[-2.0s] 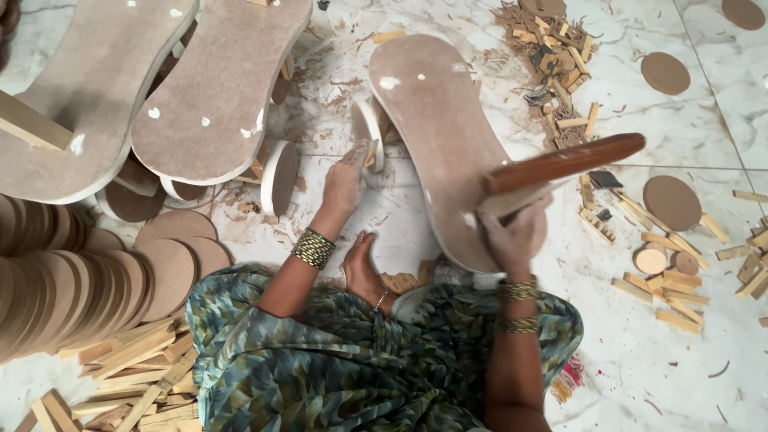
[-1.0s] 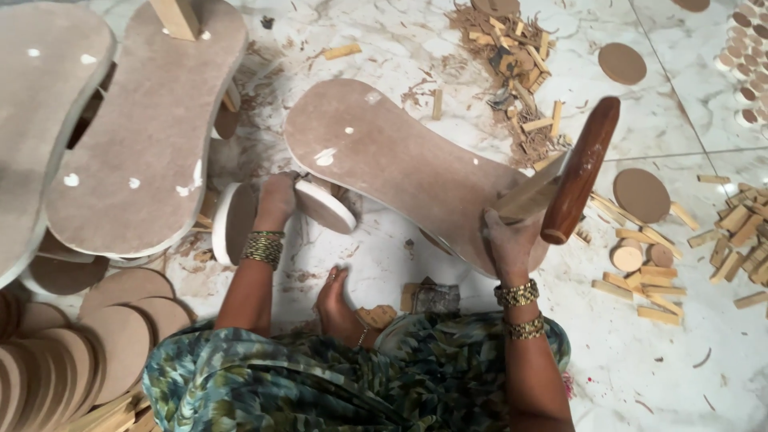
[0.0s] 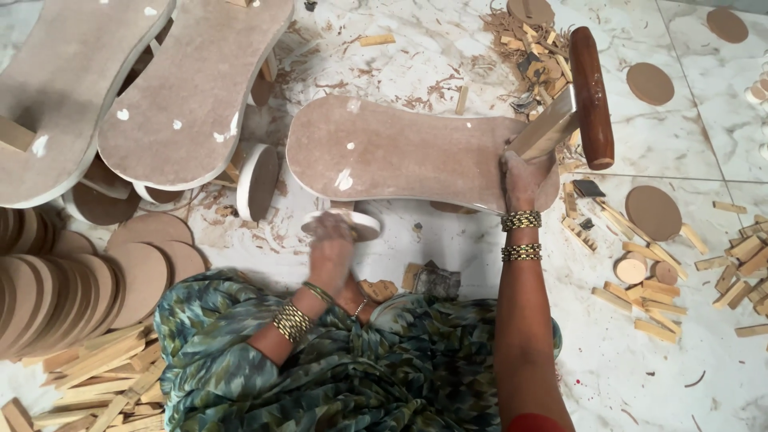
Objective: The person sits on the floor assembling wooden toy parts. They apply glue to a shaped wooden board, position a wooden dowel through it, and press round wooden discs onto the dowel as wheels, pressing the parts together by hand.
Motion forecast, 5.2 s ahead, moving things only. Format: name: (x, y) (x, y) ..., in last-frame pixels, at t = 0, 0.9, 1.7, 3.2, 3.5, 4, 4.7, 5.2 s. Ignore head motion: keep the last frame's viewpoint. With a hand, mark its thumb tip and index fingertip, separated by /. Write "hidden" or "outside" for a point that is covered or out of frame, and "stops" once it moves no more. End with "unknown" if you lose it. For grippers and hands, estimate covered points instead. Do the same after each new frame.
small grey piece of sandpaper: (334, 223) (382, 244) (391, 229) (387, 229) (387, 240) hidden hidden hidden
left hand: (335, 241)/(334, 215) (377, 243)/(378, 227) (373, 206)/(357, 195) (372, 205)/(358, 200) stops
right hand: (507, 151)/(522, 135) (387, 250)/(396, 229) (387, 241)/(395, 217) (387, 249)/(385, 215) (378, 240)/(388, 220) (414, 212)/(414, 203) (415, 185)/(417, 169) (415, 191)/(415, 173)

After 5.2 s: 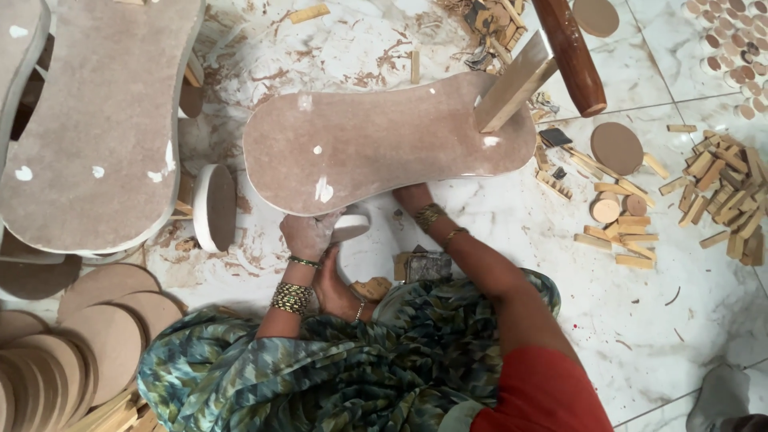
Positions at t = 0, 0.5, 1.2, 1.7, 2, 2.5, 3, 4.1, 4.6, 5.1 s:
wooden toy scooter with brown handlebar: (390, 140) (370, 130) (367, 133) stops
left hand: (345, 207)/(328, 203) (313, 180)/(292, 151) (311, 176)/(279, 150) (313, 176)/(278, 163) stops
right hand: (387, 177)/(383, 158) (434, 212)/(444, 196) (456, 181)/(461, 177) (460, 187)/(461, 186) (458, 193)/(459, 192) (461, 189)/(461, 187) (457, 193)/(458, 189) (455, 181)/(460, 176) stops

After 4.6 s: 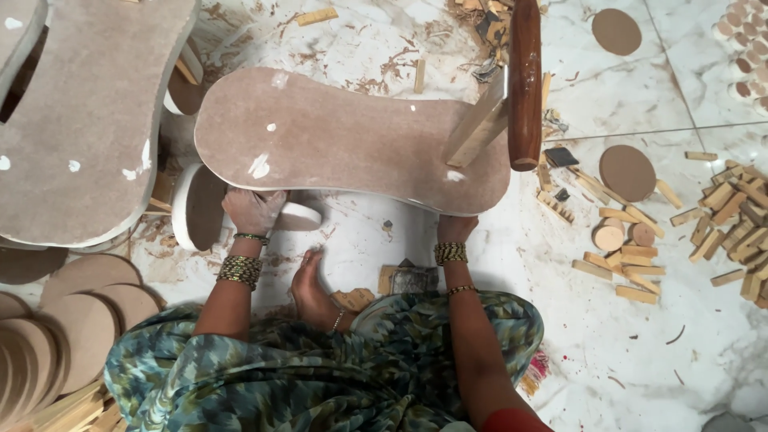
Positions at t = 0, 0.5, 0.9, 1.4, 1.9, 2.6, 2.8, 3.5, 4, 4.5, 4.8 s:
wooden toy scooter with brown handlebar: (353, 143) (353, 140) (350, 140) (349, 138) (353, 134) (359, 135) (360, 135) (360, 137) (372, 140) (374, 143) (375, 146)
small grey piece of sandpaper: hidden hidden (423, 213) (420, 211) (386, 198) hidden hidden hidden (380, 204) (345, 216) (341, 220)
left hand: (296, 181)/(259, 161) (294, 183)/(261, 166) (295, 181)/(260, 161) (295, 181)/(260, 163) (296, 181)/(273, 173) (297, 184)/(270, 173) (295, 185)/(271, 169) (298, 190)/(268, 183) (312, 208)/(286, 208) (323, 223)/(312, 207) (322, 220)/(307, 203)
right hand: (449, 196)/(456, 193) (449, 199)/(453, 193) (433, 191)/(426, 184) (430, 194)/(423, 202) (396, 214)/(387, 191) (368, 203)/(371, 200) (370, 188)/(373, 186) (367, 213)/(372, 209) (381, 217)/(368, 194) (348, 239)/(340, 207) (345, 245)/(337, 208)

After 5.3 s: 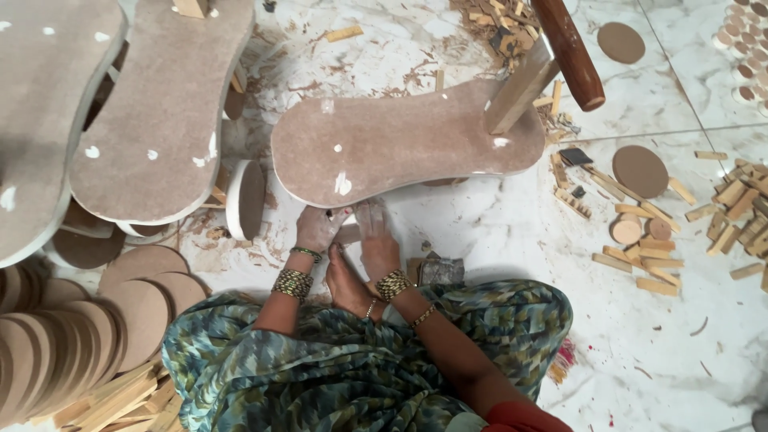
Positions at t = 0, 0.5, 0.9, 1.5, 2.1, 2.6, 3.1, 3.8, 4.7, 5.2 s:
small grey piece of sandpaper: (370, 212) (370, 213) (385, 226) (370, 249) (355, 260) (317, 222) (304, 235) (303, 232) (302, 221) (313, 225)
left hand: (354, 207)/(340, 198) (355, 207)/(338, 202) (355, 209)/(336, 209) (357, 207)/(334, 205) (357, 258)/(354, 252) (326, 235)/(325, 211) (316, 250)/(307, 228) (308, 237)/(305, 229) (311, 227)/(304, 217) (334, 231)/(316, 218)
right hand: (378, 241)/(366, 203) (374, 243)/(365, 207) (380, 237)/(380, 207) (352, 248)/(365, 219) (362, 259)/(360, 248) (348, 233)/(365, 199) (350, 233)/(362, 205) (348, 226)/(362, 202) (344, 225)/(361, 195) (345, 224)/(360, 191)

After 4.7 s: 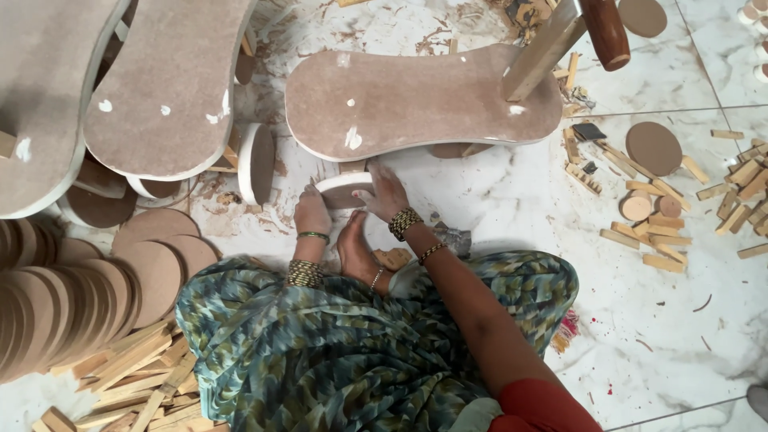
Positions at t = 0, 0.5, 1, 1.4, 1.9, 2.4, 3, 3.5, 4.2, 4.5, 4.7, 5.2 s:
small grey piece of sandpaper: (312, 187) (324, 191) (311, 183) (317, 178) (312, 207) (312, 201) (311, 187) (317, 176) (325, 175) (319, 161) (324, 160) (317, 164)
left hand: (321, 193)/(314, 184) (345, 197)/(326, 184) (316, 186)/(313, 182) (325, 175)/(326, 176) (323, 209)/(337, 187) (320, 201)/(317, 195) (311, 182)/(311, 186) (323, 174)/(323, 168) (339, 186)/(325, 156) (332, 161)/(320, 138) (332, 165)/(323, 138) (322, 169)/(314, 139)
right hand: (353, 193)/(371, 164) (354, 192)/(371, 160) (351, 189)/(367, 158) (352, 188)/(368, 162) (351, 190)/(366, 169) (361, 190)/(375, 177) (360, 187)/(374, 176) (361, 185)/(374, 172) (348, 193)/(367, 156) (340, 179)/(365, 144) (343, 173)/(367, 137) (343, 179)/(369, 145)

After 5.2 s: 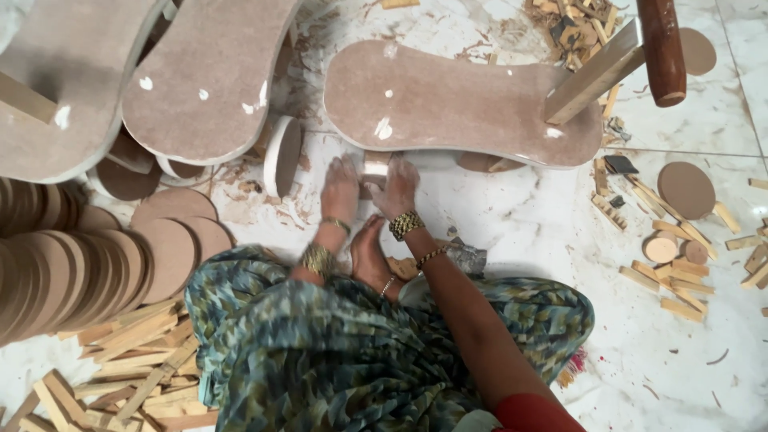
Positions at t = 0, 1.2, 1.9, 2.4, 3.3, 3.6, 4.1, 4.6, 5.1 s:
wooden toy scooter with brown handlebar: (463, 107) (464, 108) (464, 110) (462, 113) (484, 69) (488, 65) (490, 98) (495, 90) (498, 84)
small grey piece of sandpaper: (343, 166) (337, 182) (336, 199) (345, 211) (327, 178) (338, 184) (373, 172) (400, 140) hidden
left hand: (347, 170)/(343, 140) (338, 186)/(331, 160) (346, 202)/(338, 187) (354, 208)/(350, 187) (320, 182)/(322, 160) (332, 187)/(340, 167) (378, 184)/(380, 165) (403, 152)/(408, 127) (408, 140)/(414, 124)
right hand: (366, 182)/(396, 152) (369, 187)/(394, 160) (370, 191)/(395, 164) (365, 207)/(386, 176) (507, 144)/(537, 129) (391, 140)/(406, 86) (442, 215)/(433, 167) (445, 138)/(468, 93) (437, 161)/(456, 112)

